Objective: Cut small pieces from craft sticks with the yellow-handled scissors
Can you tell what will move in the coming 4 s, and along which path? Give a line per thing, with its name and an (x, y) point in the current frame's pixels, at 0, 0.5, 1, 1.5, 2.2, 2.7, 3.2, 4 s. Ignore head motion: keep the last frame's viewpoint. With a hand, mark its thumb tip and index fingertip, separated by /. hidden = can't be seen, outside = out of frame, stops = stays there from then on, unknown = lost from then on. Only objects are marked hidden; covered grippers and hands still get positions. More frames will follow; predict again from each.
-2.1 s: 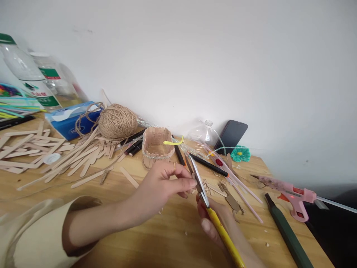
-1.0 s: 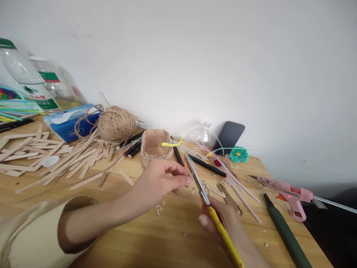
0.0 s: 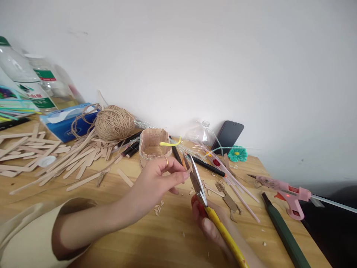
yellow-handled scissors: (206, 207) (202, 207) (201, 208) (199, 207) (206, 201) (204, 203) (206, 202) (212, 201)
small craft stick piece: (190, 172) (190, 177) (189, 179) (188, 181) (189, 184) (190, 185) (191, 184) (188, 172)
left hand: (190, 173)/(187, 178) (190, 177)/(185, 185) (190, 179)/(184, 188) (188, 179)/(184, 190) (194, 178)/(190, 185) (193, 178)/(191, 185) (195, 180)/(196, 183) (187, 173)/(184, 180)
right hand: (202, 218)/(198, 222) (195, 220)/(193, 221) (193, 218)/(196, 223) (187, 216)/(193, 218) (202, 202)/(213, 202) (197, 206)/(212, 209) (196, 207)/(213, 210) (199, 206)/(219, 217)

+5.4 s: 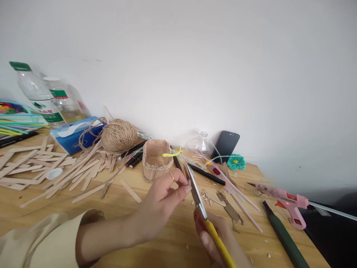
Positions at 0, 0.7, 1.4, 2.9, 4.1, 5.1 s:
yellow-handled scissors: (205, 218) (204, 218) (206, 218) (224, 202) (241, 195) (253, 197)
small craft stick piece: (191, 187) (189, 187) (188, 186) (192, 210) hidden hidden
left hand: (191, 184)/(186, 195) (190, 184)/(186, 194) (189, 185)/(185, 192) (187, 215)/(186, 218) (181, 188)/(184, 189) (201, 177)/(199, 171)
right hand: (200, 234)/(205, 238) (197, 232)/(200, 237) (203, 233)/(208, 240) (197, 209)/(201, 210) (216, 195)/(222, 199) (229, 195)/(236, 200)

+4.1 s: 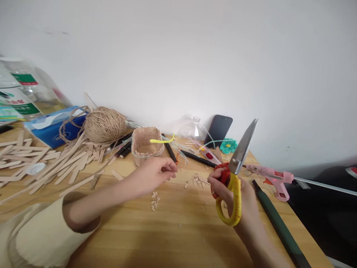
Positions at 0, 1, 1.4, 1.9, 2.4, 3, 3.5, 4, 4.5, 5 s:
yellow-handled scissors: (232, 174) (243, 175) (227, 178) (214, 183) (211, 185) (208, 188) (210, 185) (227, 186) (222, 187) (222, 185)
small craft stick piece: hidden hidden (200, 172) (194, 161) (192, 163) (193, 163) (194, 168) (199, 183) (198, 191) (199, 185)
left hand: (173, 172)/(177, 174) (194, 161)/(193, 156) (200, 170)/(194, 168) (195, 162)/(194, 160) (192, 163)/(192, 161) (192, 162)/(192, 159) (194, 167)/(193, 165) (199, 184)/(197, 181) (197, 185)/(195, 189) (195, 185)/(195, 188)
right hand: (207, 176)/(213, 180) (220, 175)/(227, 179) (205, 180)/(213, 185) (200, 190)/(205, 199) unknown

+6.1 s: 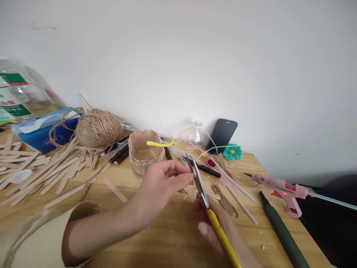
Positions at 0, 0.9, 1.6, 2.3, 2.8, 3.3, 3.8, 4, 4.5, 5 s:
left hand: (194, 175)/(192, 179) (193, 174)/(191, 178) (194, 174)/(192, 177) (195, 175)/(193, 177) (194, 178)/(192, 180) (190, 181)/(189, 182) stops
right hand: (199, 223)/(196, 214) (201, 225)/(192, 212) (202, 220)/(203, 220) (201, 222)/(202, 222) (198, 224)/(196, 219) unknown

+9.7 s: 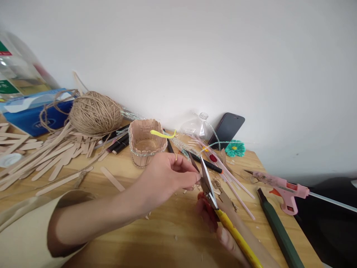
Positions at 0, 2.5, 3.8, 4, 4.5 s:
yellow-handled scissors: (216, 209) (215, 206) (226, 197) (241, 201) (240, 208)
small craft stick piece: (201, 176) (200, 174) (201, 175) (204, 186) (204, 198)
left hand: (199, 177)/(196, 178) (197, 173)/(196, 177) (201, 174)/(199, 179) (204, 186)/(204, 190) (205, 195)/(206, 204)
right hand: (223, 228)/(202, 219) (214, 220)/(206, 218) (205, 202)/(212, 215) (208, 197)/(215, 201) (203, 199)/(210, 200)

